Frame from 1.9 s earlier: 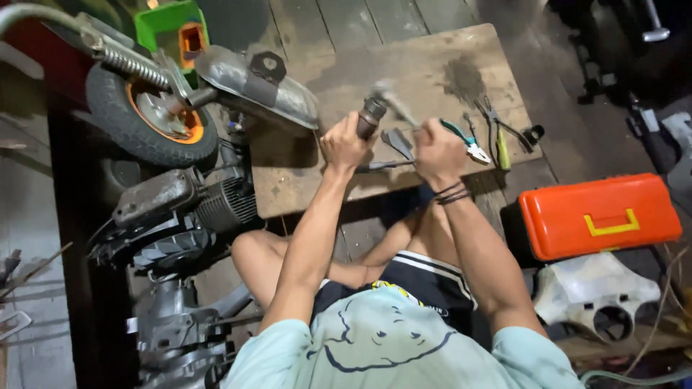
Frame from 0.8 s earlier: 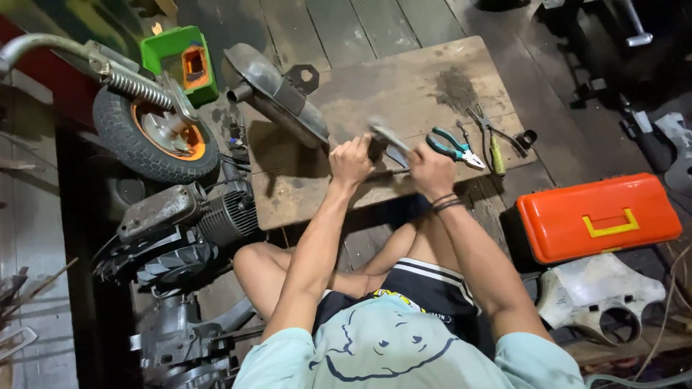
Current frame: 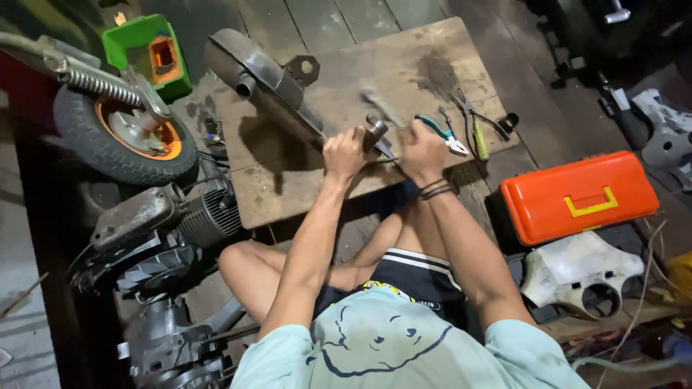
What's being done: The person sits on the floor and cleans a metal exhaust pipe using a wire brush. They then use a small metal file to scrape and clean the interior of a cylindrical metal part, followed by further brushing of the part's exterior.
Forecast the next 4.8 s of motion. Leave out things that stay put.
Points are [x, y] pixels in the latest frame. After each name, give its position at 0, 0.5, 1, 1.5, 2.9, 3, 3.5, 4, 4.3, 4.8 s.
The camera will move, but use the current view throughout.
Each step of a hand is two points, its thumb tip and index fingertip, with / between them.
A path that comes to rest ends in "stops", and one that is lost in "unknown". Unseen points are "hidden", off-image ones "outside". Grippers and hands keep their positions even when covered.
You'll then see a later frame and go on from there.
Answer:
metal exhaust pipe with muffler: [281, 95] [269, 100] [262, 107] [244, 114] [274, 102] [266, 101] [248, 92] [249, 88] [249, 94] [255, 89]
wire brush with red handle: [389, 113] [394, 114] [466, 124] [430, 107] hidden hidden [522, 117] [507, 120] [509, 120] [488, 122]
left hand: [363, 140]/[361, 129] [363, 138]/[357, 124] [363, 147]/[349, 132] [344, 137]/[323, 125] [324, 125]/[321, 90] [321, 123]/[320, 92] [312, 133]/[302, 113] [316, 139]/[308, 114] [313, 139]/[309, 114] [317, 143]/[309, 120]
right hand: [400, 131]/[410, 138] [407, 131]/[415, 142] [468, 149]/[468, 165] [439, 128]/[437, 120] [561, 124]/[560, 114] [554, 109]/[539, 122] [529, 144]/[534, 127] [512, 150]/[515, 133] [508, 147]/[514, 129] [495, 150]/[495, 127]

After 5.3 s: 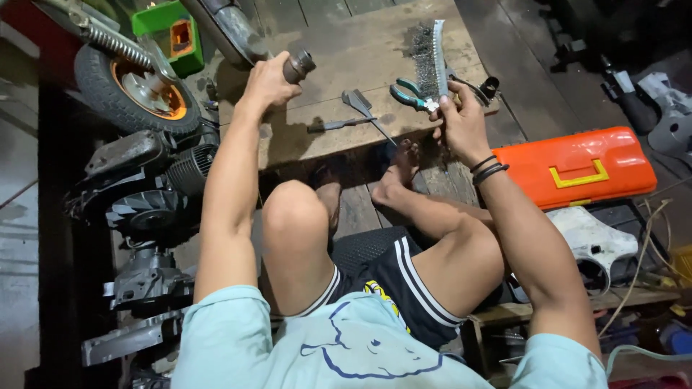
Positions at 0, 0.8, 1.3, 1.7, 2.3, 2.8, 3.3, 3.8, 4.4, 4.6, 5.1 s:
metal exhaust pipe with muffler: [230, 27] [239, 29] [271, 17] [294, 46] outside [274, 2] [273, 21] [272, 26] [260, 23] stops
wire brush with red handle: [437, 73] [402, 51] [449, 9] outside [434, 3] outside outside [402, 4] [397, 57] [402, 64] [384, 64]
flat metal file: [341, 124] [341, 124] [341, 124] [341, 124] [341, 124] [341, 124] [341, 124] [341, 124] [341, 124] [341, 124] [361, 117]
left hand: [294, 91]/[289, 69] [301, 100]/[300, 81] [329, 99]/[328, 80] [357, 113]/[348, 98] [352, 71]/[337, 53] [359, 65]/[345, 51] [360, 79]/[356, 58] [363, 77]/[358, 56] [358, 62]/[347, 47] [362, 50]/[347, 42] [368, 48]/[350, 48]
right hand: [446, 98]/[444, 83] [425, 75]/[423, 63] [465, 55]/[469, 40] outside [429, 55]/[432, 54] [417, 48]/[411, 59] [414, 54]/[399, 82] [432, 56]/[430, 73] [409, 97]/[428, 97] [415, 106]/[430, 93] [372, 134]/[375, 123]

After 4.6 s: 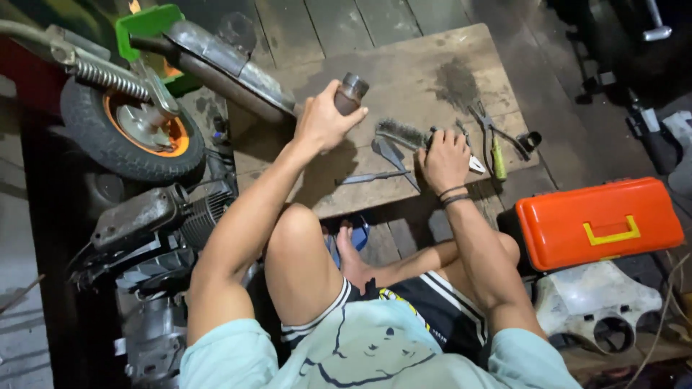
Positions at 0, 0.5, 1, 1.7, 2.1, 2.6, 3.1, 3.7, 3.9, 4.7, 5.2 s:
metal exhaust pipe with muffler: [238, 80] [241, 81] [250, 82] [252, 79] [254, 78] [259, 69] [251, 66] [235, 75] [230, 72] [240, 98] [248, 108]
wire brush with red handle: [413, 140] [393, 144] [393, 144] [393, 144] [393, 144] [393, 144] [393, 144] [393, 144] [393, 144] hidden hidden
flat metal file: [370, 177] [360, 170] [408, 137] [389, 126] [361, 106] [372, 129] [364, 101] [379, 122] [376, 138] [368, 124] [369, 133]
left hand: [365, 114]/[345, 100] [371, 114]/[350, 106] [375, 123]/[356, 111] [374, 122]/[359, 102] [372, 126]/[361, 105] [372, 132]/[366, 104] [370, 123]/[358, 108] [363, 102]/[345, 92] [365, 99]/[344, 89] [365, 119]/[347, 107] [365, 130]/[355, 113]
right hand: [420, 154]/[438, 143] [371, 181]/[374, 169] [413, 121]/[411, 112] [397, 99]/[394, 80] [385, 97]/[383, 82] [393, 89]/[390, 62] [390, 76]/[388, 72] [385, 78]/[377, 72] [383, 100]/[380, 90] [370, 93]/[365, 80] [375, 109]/[370, 99]

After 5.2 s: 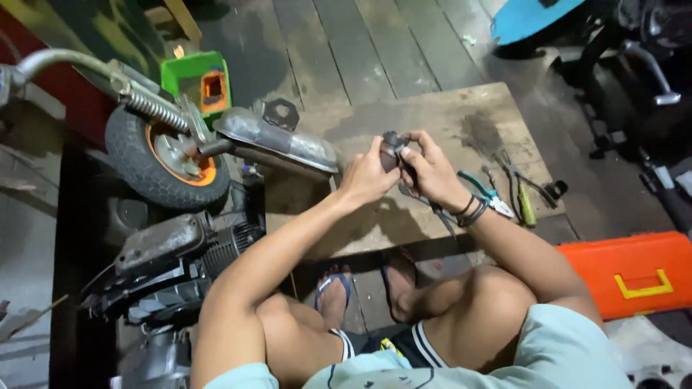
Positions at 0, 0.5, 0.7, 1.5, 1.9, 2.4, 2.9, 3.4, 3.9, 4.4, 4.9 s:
metal exhaust pipe with muffler: [283, 145] [282, 143] [284, 143] [293, 135] [297, 130] [303, 131] [305, 127] [306, 123] [316, 112] [312, 120] [307, 122]
flat metal file: [413, 175] [421, 190] [426, 191] [430, 192] [431, 193] [434, 196] [434, 197] [437, 198] [443, 203] stops
left hand: [397, 169]/[387, 152] [400, 174]/[384, 157] [400, 175]/[387, 157] [408, 179]/[392, 161] [410, 179]/[394, 161] [410, 185]/[396, 165] [412, 186]/[397, 163] [411, 189]/[397, 165] [408, 196]/[396, 173] [407, 196]/[396, 174] [409, 189]/[396, 169]
right hand: [408, 150]/[402, 140] [410, 153]/[400, 147] [414, 154]/[403, 150] [424, 158]/[413, 157] [425, 155]/[416, 160] [427, 155]/[418, 164] [424, 160]/[417, 166] [427, 164]/[420, 172] stops

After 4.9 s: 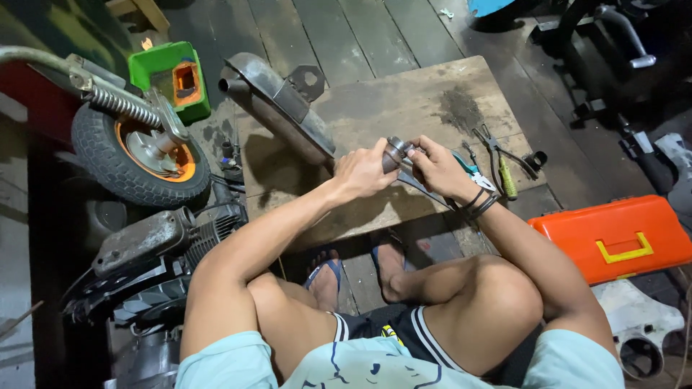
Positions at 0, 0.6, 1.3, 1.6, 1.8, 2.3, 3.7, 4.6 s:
metal exhaust pipe with muffler: [290, 110] [283, 116] [284, 120] [281, 120] [280, 120] [277, 121] [285, 114] [289, 116]

